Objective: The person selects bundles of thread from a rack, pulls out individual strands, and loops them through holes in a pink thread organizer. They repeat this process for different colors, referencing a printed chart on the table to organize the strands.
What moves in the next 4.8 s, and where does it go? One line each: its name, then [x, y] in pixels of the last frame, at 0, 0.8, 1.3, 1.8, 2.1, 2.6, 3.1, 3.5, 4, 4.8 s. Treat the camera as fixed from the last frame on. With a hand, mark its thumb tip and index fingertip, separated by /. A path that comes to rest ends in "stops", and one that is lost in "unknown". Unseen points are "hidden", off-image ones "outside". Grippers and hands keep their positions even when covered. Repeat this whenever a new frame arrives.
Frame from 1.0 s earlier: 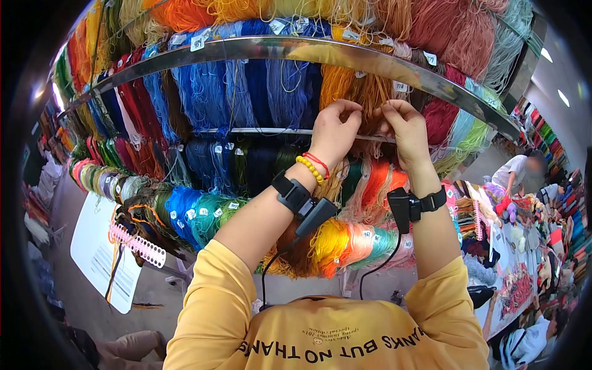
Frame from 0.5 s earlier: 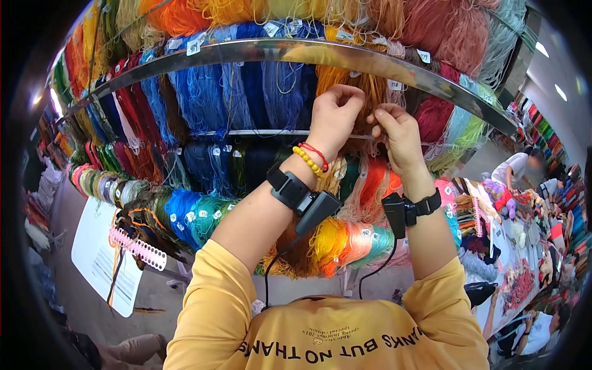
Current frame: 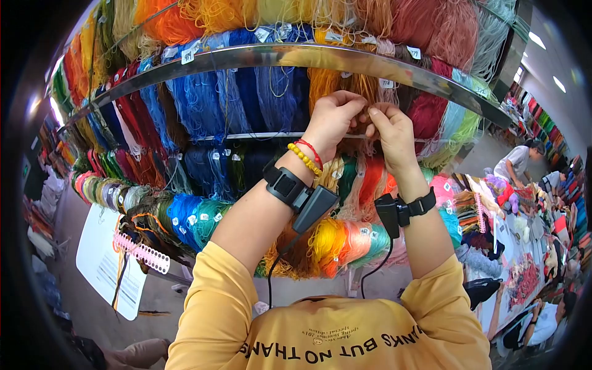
bunch of golden-brown thread strands: hidden hidden hidden [374, 90] [375, 94] [370, 94] [372, 93] [376, 88] [370, 95] [383, 101]
left hand: [364, 100]/[366, 101] [362, 108]/[367, 110] [356, 115]/[356, 109] [342, 108]/[331, 100] [350, 110]/[344, 105] [354, 116]/[355, 114] [353, 117]/[353, 113] [366, 87]/[358, 80] [367, 133]/[365, 127] [368, 59]/[380, 40]
right hand: [372, 109]/[367, 109] [375, 106]/[369, 108] [382, 102]/[378, 103] [361, 102]/[363, 104] [365, 102]/[365, 105] [365, 103]/[359, 101] [369, 100]/[366, 104] [373, 97]/[372, 102] [367, 100]/[363, 100] [390, 112]/[391, 127]

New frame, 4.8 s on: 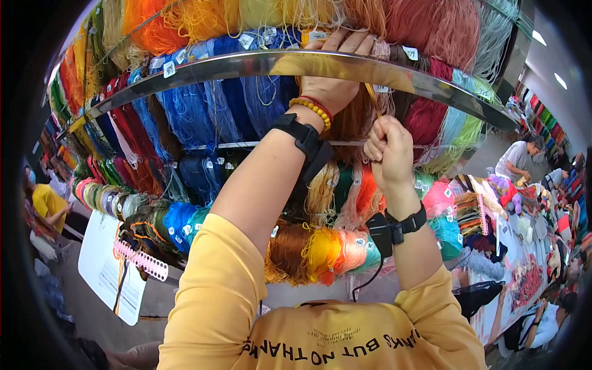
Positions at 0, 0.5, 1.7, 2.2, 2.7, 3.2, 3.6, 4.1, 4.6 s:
bunch of golden-brown thread strands: [376, 107] [392, 154] [391, 184] [381, 198] [384, 248] [350, 310] [344, 307] [335, 303] [276, 259]
left hand: [360, 62]/[372, 41] [358, 61]/[375, 40] [362, 56]/[361, 30] [354, 55]/[359, 34] [352, 54]/[360, 32] [328, 176]/[344, 162] [351, 175]/[363, 159] [357, 164]/[346, 148] [273, 261]/[286, 258]
right hand: [384, 119]/[385, 137] [403, 183]/[405, 201] [398, 209]/[387, 214] [391, 256]/[385, 263] [391, 341]/[392, 340] [351, 301]/[354, 300] [307, 302]/[311, 299] [344, 296]/[346, 294] [281, 263]/[283, 260]

